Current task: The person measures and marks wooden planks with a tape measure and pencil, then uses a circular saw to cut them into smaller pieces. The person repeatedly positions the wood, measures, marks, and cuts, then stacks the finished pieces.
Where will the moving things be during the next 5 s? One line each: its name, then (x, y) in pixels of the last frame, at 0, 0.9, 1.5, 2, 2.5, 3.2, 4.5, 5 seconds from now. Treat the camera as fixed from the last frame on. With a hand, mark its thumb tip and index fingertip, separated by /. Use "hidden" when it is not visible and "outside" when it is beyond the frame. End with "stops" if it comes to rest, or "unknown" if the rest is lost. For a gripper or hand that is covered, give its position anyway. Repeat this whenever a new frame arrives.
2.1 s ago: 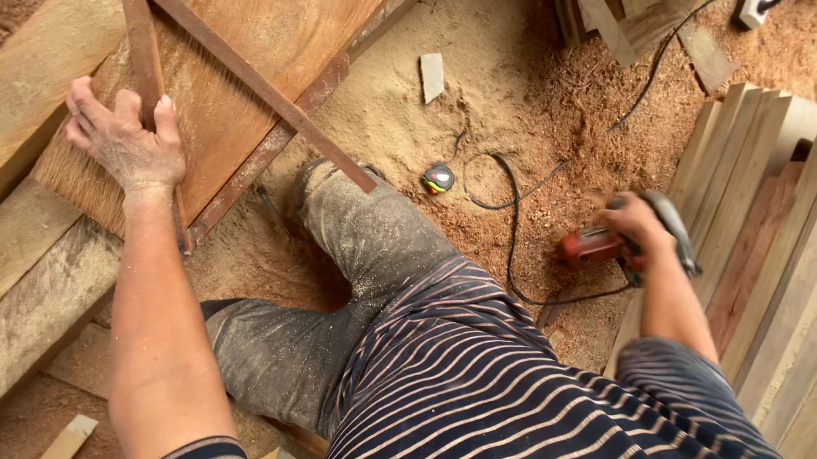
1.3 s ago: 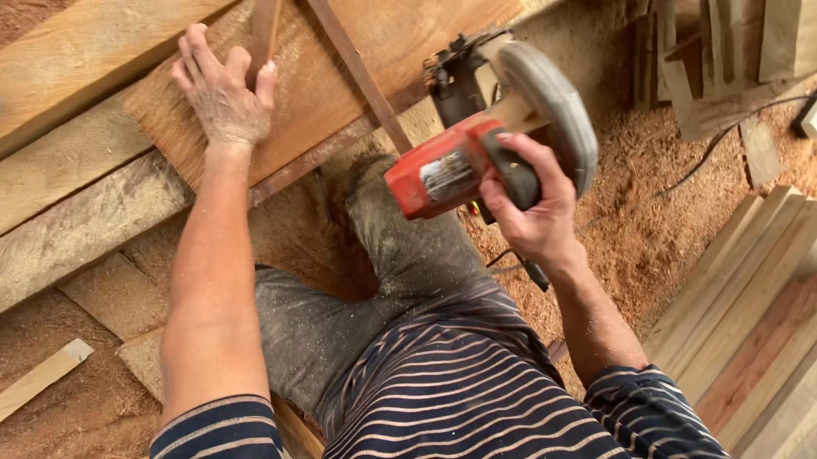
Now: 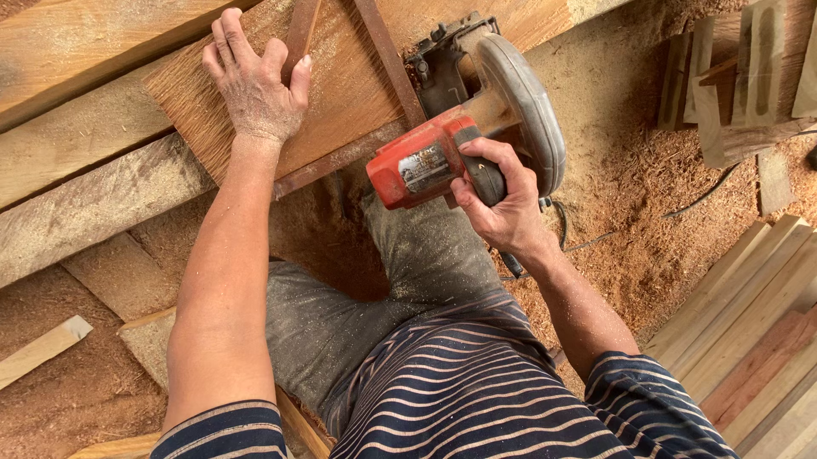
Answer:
red and grey circular saw: (472, 125) (453, 98) (443, 80) (432, 61) (431, 45) (406, 23) outside outside
left hand: (297, 64)/(279, 72) (296, 64)/(277, 74) (296, 65)/(277, 73) (296, 63)/(278, 72) (301, 61)/(278, 75) (299, 58)/(276, 71) (300, 55)/(276, 49) (299, 59)/(276, 41)
right hand: (455, 185)/(467, 149) (441, 148)/(449, 107) (429, 125)/(438, 83) (419, 102)/(427, 59) (412, 82)/(415, 37) (388, 46)/outside outside unknown

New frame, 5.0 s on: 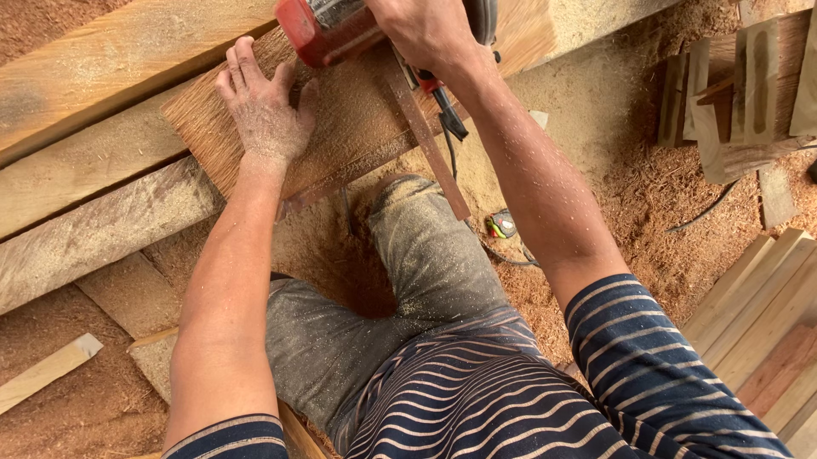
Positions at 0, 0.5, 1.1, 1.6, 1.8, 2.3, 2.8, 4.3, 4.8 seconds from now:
red and grey circular saw: (399, 14) outside (686, 256) (628, 288) (608, 283) (596, 302) stops
triangular wooden square guide: (360, 99) (361, 86) (345, 53) (300, 67) (300, 67) (300, 67) (300, 67) (123, 34) (86, 60)
wide brown wooden plank: (338, 99) (338, 99) (338, 99) (338, 99) (338, 99) (338, 99) (338, 99) (338, 99) (307, 43)
short wooden offcut: (523, 32) (523, 32) (523, 32) (523, 32) (523, 32) (523, 32) outside outside outside
left hand: (308, 87)/(286, 70) (313, 79)/(292, 67) (300, 76)/(277, 60) (549, 434)/(595, 425) outside outside (268, 313)/(265, 291) (148, 180)/(105, 170) unknown

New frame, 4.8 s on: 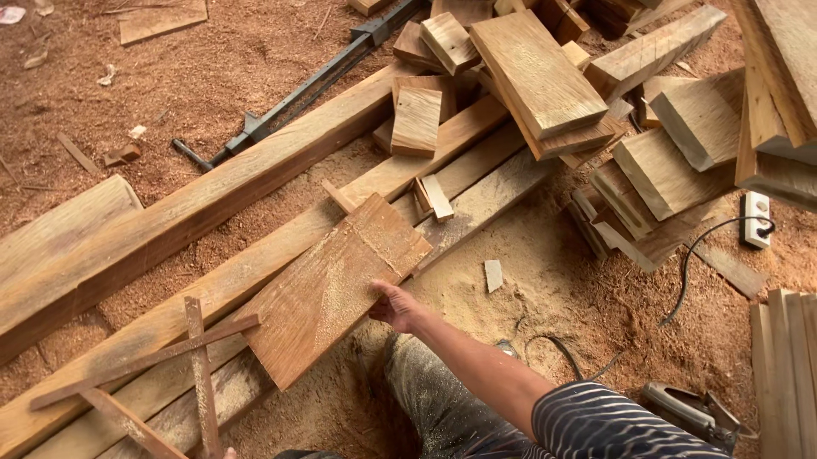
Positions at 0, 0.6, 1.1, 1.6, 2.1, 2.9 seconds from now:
triangular wooden square guide: (223, 340) (197, 368) stops
wide brown wooden plank: (334, 288) (381, 341) (420, 355) (478, 174) (515, 99) (515, 99)
right hand: (369, 286)/(369, 291) (430, 318)/(418, 318) (479, 321)/(466, 324) (539, 172)/(526, 170) (526, 230)/(524, 220) (421, 354)/(418, 333)

